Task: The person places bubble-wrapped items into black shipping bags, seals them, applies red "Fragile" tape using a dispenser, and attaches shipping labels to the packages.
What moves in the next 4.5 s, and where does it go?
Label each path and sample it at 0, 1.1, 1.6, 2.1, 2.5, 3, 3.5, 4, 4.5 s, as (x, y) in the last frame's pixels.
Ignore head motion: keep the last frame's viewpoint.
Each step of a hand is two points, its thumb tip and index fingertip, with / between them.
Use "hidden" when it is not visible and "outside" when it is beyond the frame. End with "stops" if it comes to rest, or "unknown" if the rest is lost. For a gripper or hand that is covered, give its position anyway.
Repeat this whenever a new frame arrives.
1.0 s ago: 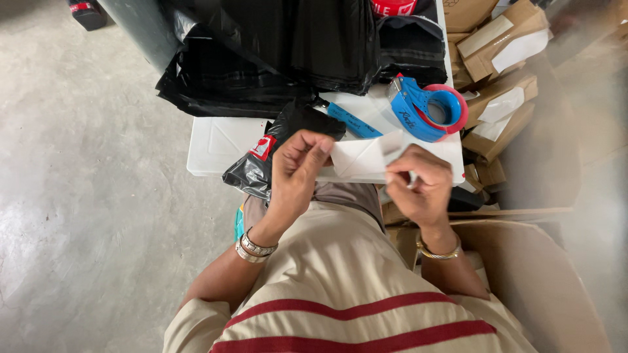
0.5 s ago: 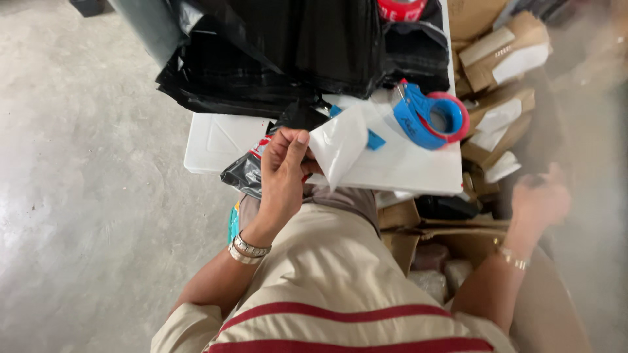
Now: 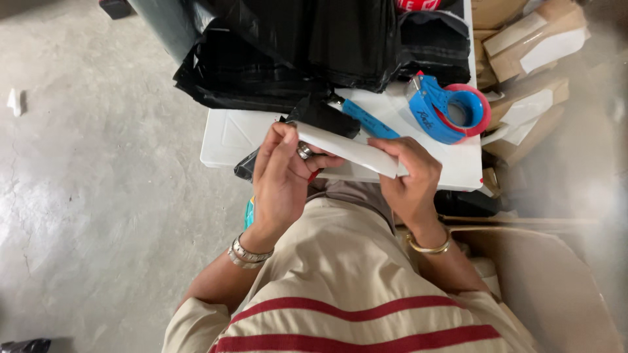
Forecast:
black package with red fragile tape: (299, 132) (310, 149) (288, 157) (279, 165) (274, 152) hidden hidden hidden hidden
white shipping label: (347, 150) (319, 146) (290, 151) (274, 160) (266, 149) hidden hidden hidden hidden
left hand: (285, 133)/(301, 137) (311, 189)/(305, 116) (312, 187)/(252, 139) (291, 195)/(239, 152) (279, 200)/(252, 164) (230, 151)/(229, 133) (406, 197)/(408, 188) (438, 224)/(438, 219) (442, 229)/(442, 225)
right hand: (374, 157)/(375, 140) (339, 160)/(341, 148) (316, 154)/(328, 108) (283, 128)/(281, 98) (293, 113)/(293, 82) (285, 131)/(272, 119) (429, 175)/(423, 169) (447, 248)/(472, 249) (450, 276)/(468, 257)

